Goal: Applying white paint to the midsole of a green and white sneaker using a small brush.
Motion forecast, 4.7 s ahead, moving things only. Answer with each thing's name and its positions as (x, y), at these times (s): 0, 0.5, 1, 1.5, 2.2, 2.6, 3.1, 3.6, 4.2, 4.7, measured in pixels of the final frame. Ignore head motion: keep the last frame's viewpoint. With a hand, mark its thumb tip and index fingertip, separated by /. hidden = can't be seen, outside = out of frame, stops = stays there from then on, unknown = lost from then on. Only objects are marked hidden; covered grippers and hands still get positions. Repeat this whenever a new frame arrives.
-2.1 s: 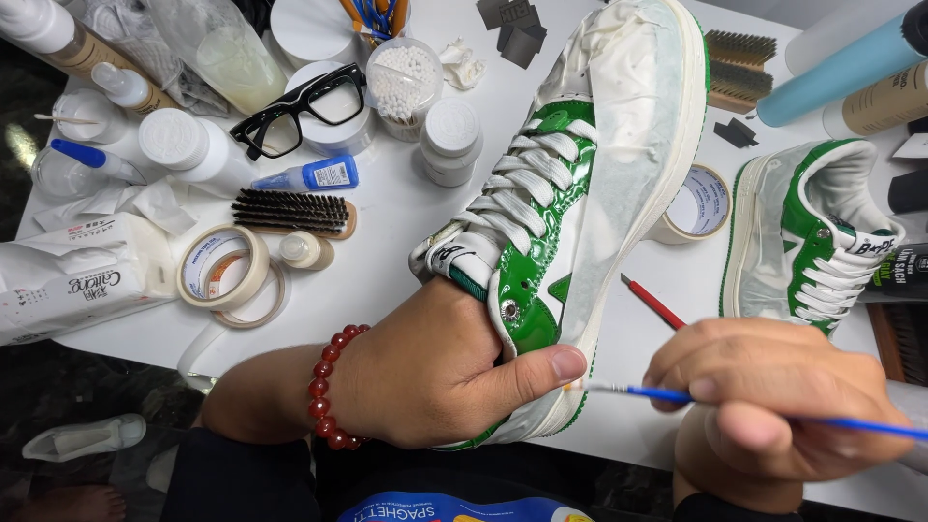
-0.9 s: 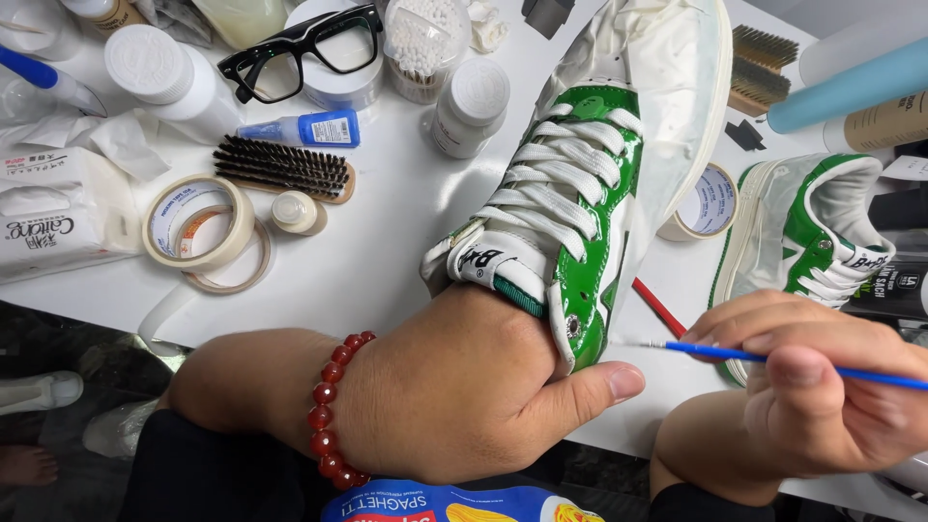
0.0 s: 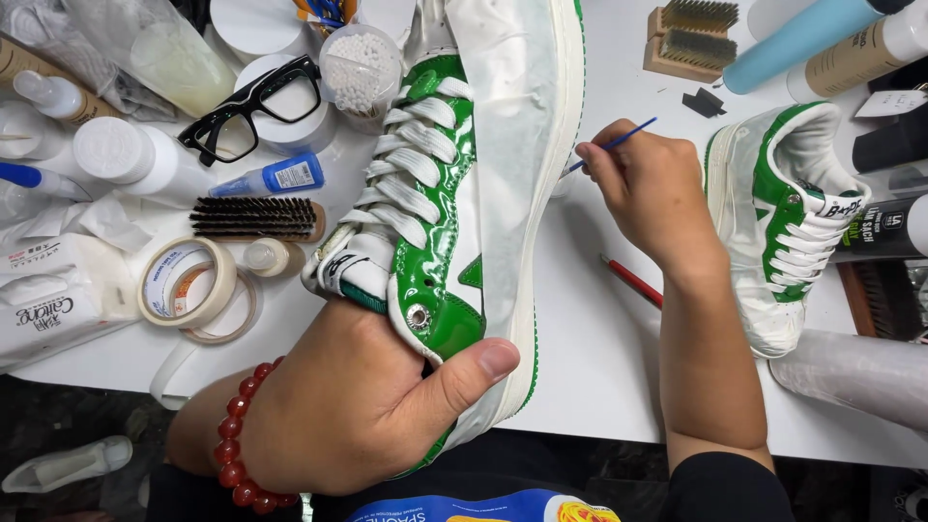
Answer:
green and white sneaker with masking tape: (467, 210) (466, 202) (469, 197) (472, 197) (472, 193) (482, 191) (478, 205) (486, 209) (493, 206) (493, 207)
small blue-handled paintbrush: (597, 152) (595, 142) (759, 190) (647, 149) (712, 129) (789, 272) (711, 390) (707, 397) (687, 418) (669, 462)
left hand: (501, 357)/(470, 351) (501, 360)/(478, 357) (501, 344)/(465, 356) (500, 344)/(485, 326) (503, 342)/(474, 348) (510, 337)/(500, 308) (492, 375)/(496, 323) (502, 384)/(517, 295) (510, 383)/(518, 294) (512, 385)/(524, 272)
right hand: (585, 145)/(594, 152) (584, 144)/(586, 149) (792, 160)/(757, 209) (621, 144)/(624, 152) (697, 114)/(681, 134) (853, 253)/(788, 273) (766, 388)/(731, 369) (783, 406)/(736, 385) (739, 446)/(721, 406) (684, 450)/(668, 414)

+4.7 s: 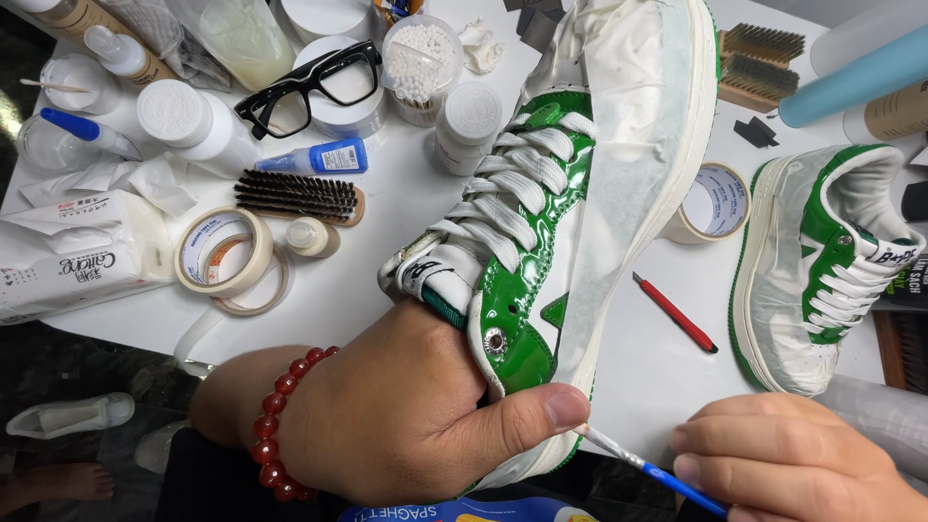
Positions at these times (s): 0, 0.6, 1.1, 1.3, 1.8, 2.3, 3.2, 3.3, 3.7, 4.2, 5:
green and white sneaker with masking tape: (573, 232) (581, 233) (605, 254) (614, 257) (624, 263) (612, 234) (600, 219) (599, 221) (589, 217) (574, 217) (579, 225)
small blue-handled paintbrush: (710, 505) (706, 504) (774, 447) (744, 501) (760, 462) (719, 492) (631, 520) (669, 518) (715, 489) (659, 510) (725, 470)
left hand: (579, 414)/(595, 299) (578, 410)/(578, 339) (578, 401)/(597, 324) (587, 405)/(607, 312) (591, 414)/(620, 314) (587, 377)/(609, 288) (579, 340)/(597, 261) (580, 344)/(597, 261) (578, 353)/(572, 328) (585, 358)/(523, 381) (589, 371)/(553, 376)
right hand: (727, 494)/(713, 456) (711, 494)/(713, 471) (795, 486)/(789, 442) (764, 519)/(770, 481) (735, 498)/(765, 476) (689, 501)/(717, 473) (660, 519)/(657, 485) outside/(673, 498) (706, 476)/(710, 463) (668, 501)/(658, 473) (739, 493)/(754, 454)

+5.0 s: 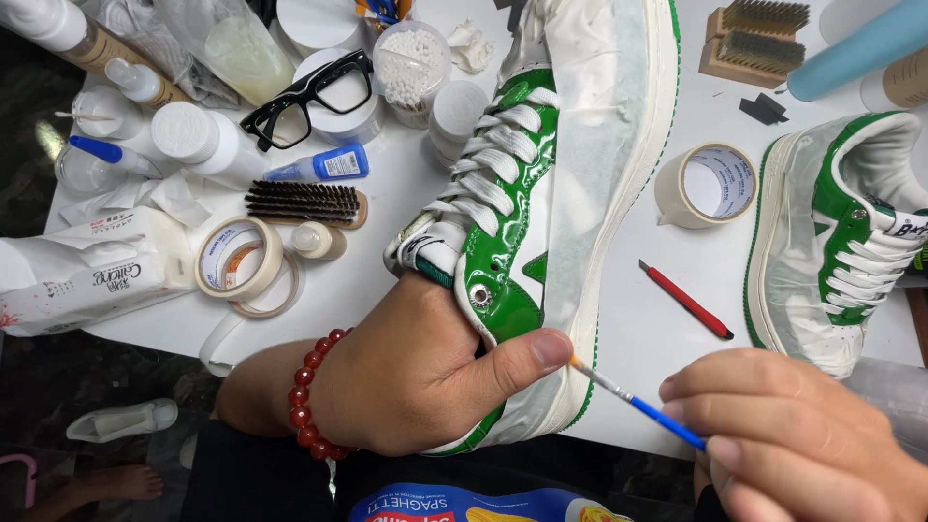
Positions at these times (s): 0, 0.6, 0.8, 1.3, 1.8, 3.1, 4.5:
green and white sneaker with masking tape: (551, 210) (524, 211) (522, 216) (548, 228) (595, 234) (571, 229) (608, 268)
small blue-handled paintbrush: (710, 448) (660, 497) (690, 479) (754, 471) outside (647, 171) outside
left hand: (562, 348)/(534, 358) (568, 341)/(510, 370) (571, 348)/(512, 368) (564, 351)/(531, 350) (532, 355)/(558, 300) (535, 277)/(564, 218) (551, 362)/(593, 256)
right hand: (724, 470)/(740, 431) (679, 507)/(661, 464) (684, 468)/(673, 438) (718, 449)/(712, 423) outside/(821, 494) (633, 166)/(640, 170) outside

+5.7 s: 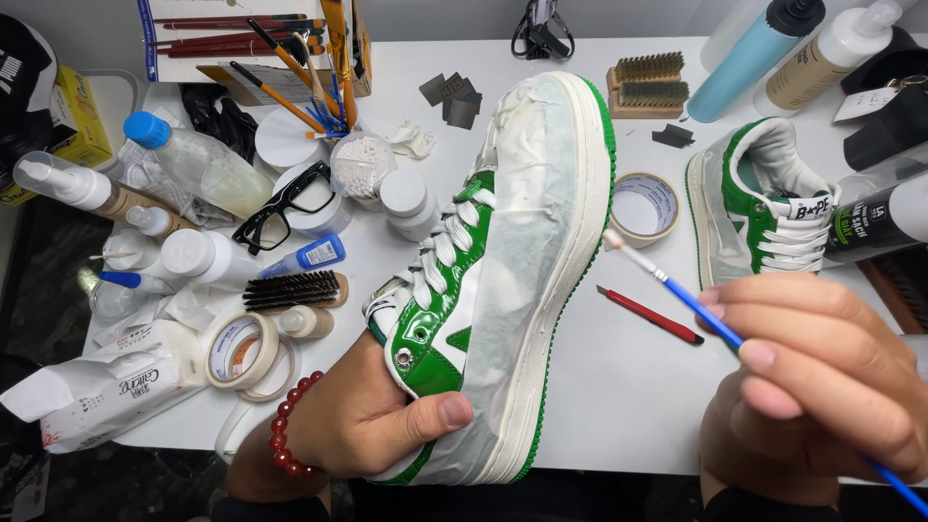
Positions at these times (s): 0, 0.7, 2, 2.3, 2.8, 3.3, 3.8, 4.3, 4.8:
green and white sneaker with masking tape: (500, 283) (521, 297) (517, 286) (513, 288) (512, 289) (520, 295) (521, 295) (516, 295) (504, 286)
small blue-handled paintbrush: (754, 355) (768, 363) (697, 406) (767, 363) (748, 368) (791, 281) (794, 283) (792, 300) (715, 413)
left hand: (462, 405)/(491, 325) (478, 446)/(511, 331) (489, 443)/(510, 341) (483, 436)/(505, 315) (468, 422)/(501, 326) (474, 426)/(501, 331) (474, 432)/(507, 336) (473, 430)/(503, 331) (459, 409)/(492, 315)
right hand: (750, 384)/(775, 341) (755, 401)/(777, 337) (673, 421)/(682, 381) (778, 385)/(779, 334) (724, 377)/(732, 328) (770, 290)/(780, 246) (795, 299)/(795, 253) (826, 332)/(805, 280) (683, 409)/(684, 375)

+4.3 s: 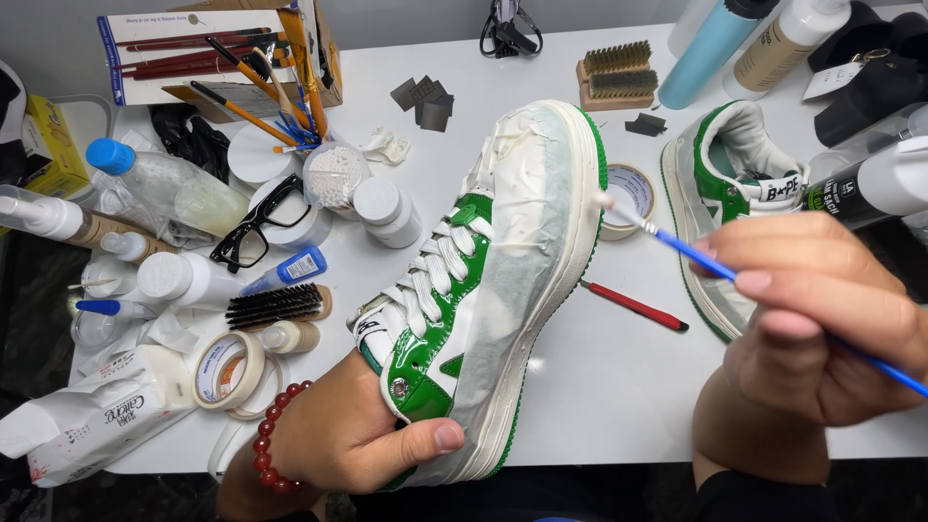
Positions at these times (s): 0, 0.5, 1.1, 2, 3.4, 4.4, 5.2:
green and white sneaker with masking tape: (493, 297) (480, 289) (486, 308) (489, 330) (480, 328) (469, 306) (470, 299)
small blue-handled paintbrush: (757, 289) (686, 406) (758, 272) (751, 318) (655, 409) (687, 428) (679, 386)
left hand: (455, 436)/(483, 334) (440, 417)/(470, 319) (437, 400)/(468, 304) (419, 401)/(475, 317) (423, 390)/(479, 310) (419, 368)/(464, 295) (410, 363)/(460, 291)
right hand: (789, 319)/(770, 268) (654, 405)/(656, 370) (744, 319)/(734, 283) (723, 407)/(711, 337) (645, 459)/(644, 384) (715, 467)/(681, 408) (708, 409)/(663, 369)

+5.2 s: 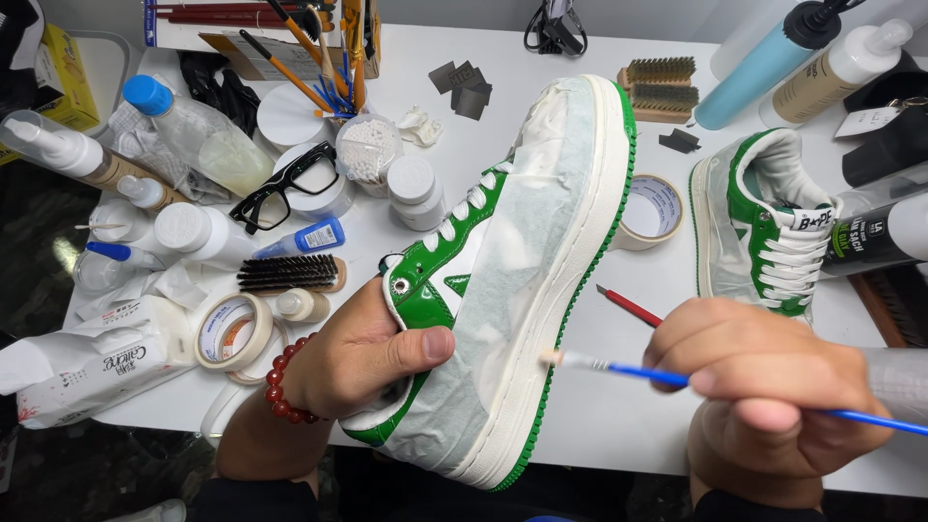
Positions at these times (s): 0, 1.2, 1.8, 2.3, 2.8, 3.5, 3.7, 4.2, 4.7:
green and white sneaker with masking tape: (505, 283) (499, 262) (501, 260) (508, 265) (506, 258) (480, 234) (475, 228) (460, 220) (453, 223)
small blue-handled paintbrush: (732, 390) (739, 364) (723, 419) (725, 392) (683, 414) (620, 427) (637, 462) (640, 408) (627, 407)
left hand: (442, 341)/(491, 274) (441, 338)/(483, 274) (449, 337)/(491, 252) (454, 347)/(493, 261) (458, 341)/(494, 269) (446, 310)/(437, 323) (446, 308)/(443, 317) (450, 304)/(464, 301) (448, 319)/(461, 283)
right hand: (771, 416)/(709, 372) (742, 380)/(715, 318) (763, 480)/(714, 398) (725, 425)/(684, 348) (685, 436)/(655, 378) (627, 469)/(616, 410) (626, 479)/(635, 441) (666, 445)/(658, 395) (634, 450)/(625, 388)

